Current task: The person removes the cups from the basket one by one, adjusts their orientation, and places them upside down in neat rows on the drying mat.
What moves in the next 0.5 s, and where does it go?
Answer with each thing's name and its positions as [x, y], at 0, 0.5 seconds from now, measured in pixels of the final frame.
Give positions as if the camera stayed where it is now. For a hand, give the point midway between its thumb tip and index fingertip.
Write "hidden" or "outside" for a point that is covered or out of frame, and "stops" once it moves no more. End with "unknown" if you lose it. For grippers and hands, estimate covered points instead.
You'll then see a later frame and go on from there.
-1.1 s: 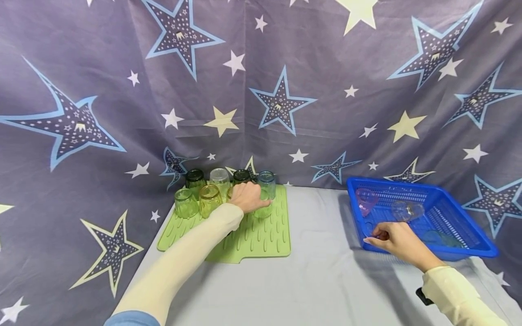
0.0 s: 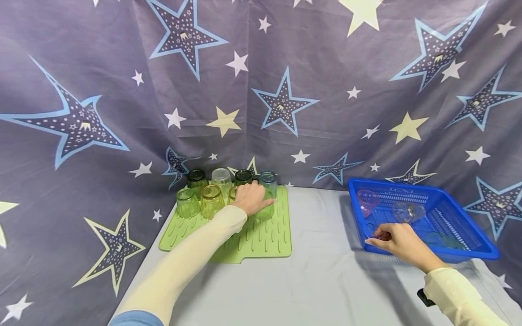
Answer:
left hand: [261, 200] [282, 203]

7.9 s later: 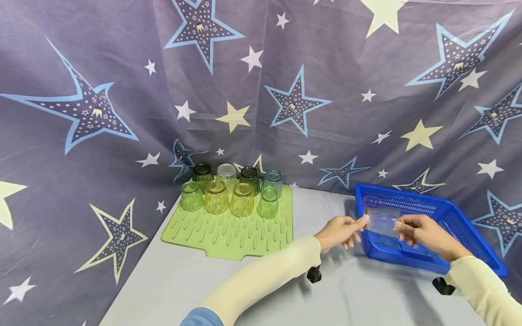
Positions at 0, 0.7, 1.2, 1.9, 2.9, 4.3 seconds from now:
yellow transparent cup: [383, 222] [369, 227] [336, 217] [280, 215] [217, 216] [186, 221]
left hand: [357, 226] [347, 220] [319, 210] [268, 208] [208, 206] [179, 212]
right hand: [388, 227] [370, 234] [365, 245] stops

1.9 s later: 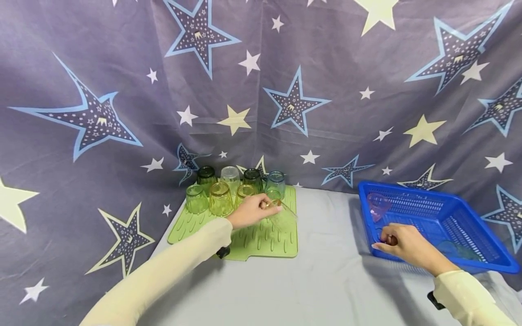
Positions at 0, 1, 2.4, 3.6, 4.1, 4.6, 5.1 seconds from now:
yellow transparent cup: [281, 215] [220, 217] [191, 223] stops
left hand: [271, 208] [212, 207] [184, 214] [210, 197] [263, 210] [317, 226] [354, 236]
right hand: [370, 244] [371, 245] [371, 245] [373, 237] [384, 231] [396, 229] [397, 229]

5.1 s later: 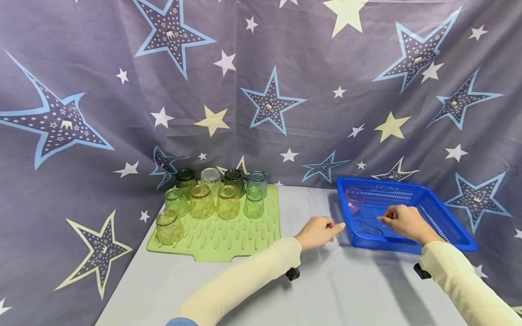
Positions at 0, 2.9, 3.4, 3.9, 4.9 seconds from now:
pink transparent cup: [355, 200] [369, 207] [372, 207] [372, 210] [356, 211]
left hand: [333, 229] [346, 233] [345, 233] [346, 232] [342, 217]
right hand: [372, 220] [379, 207] [379, 208] [379, 211] [365, 214]

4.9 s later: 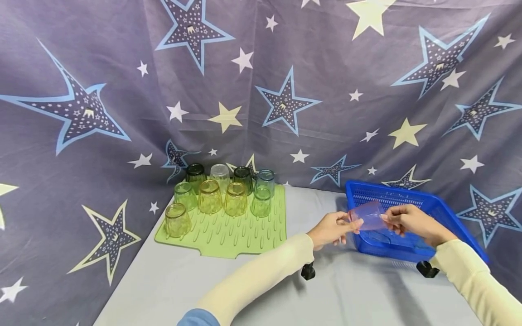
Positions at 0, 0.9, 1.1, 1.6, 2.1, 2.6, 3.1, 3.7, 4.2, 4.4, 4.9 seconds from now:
pink transparent cup: [366, 216] [334, 219] [321, 222] [287, 226] [258, 224] [234, 224] [210, 223] [207, 224] stops
left hand: [351, 222] [318, 212] [306, 216] [276, 218] [249, 217] [225, 217] [205, 214] [199, 218] [200, 219] [205, 209] [245, 210]
right hand: [376, 220] [358, 242] stops

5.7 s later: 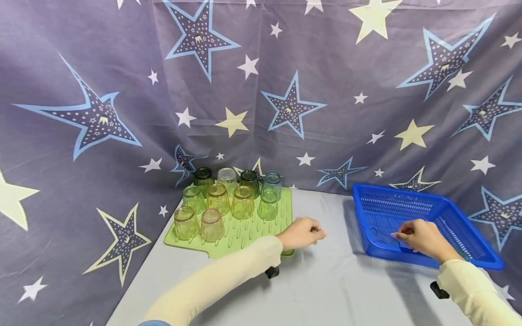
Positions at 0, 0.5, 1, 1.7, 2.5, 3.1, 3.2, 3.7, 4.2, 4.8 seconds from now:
pale blue transparent cup: [383, 237] [383, 237] [383, 237] [383, 237] [403, 232] [398, 224] [397, 222] [382, 213] [363, 218] [337, 216]
left hand: [318, 235] [357, 243] [366, 245] [366, 243] [366, 244] [365, 244] [365, 244] [356, 228] [341, 210] [322, 208]
right hand: [385, 236] [390, 238] [390, 241] [377, 235] [411, 231] [408, 225] [407, 223] [391, 220] [368, 226] [361, 236]

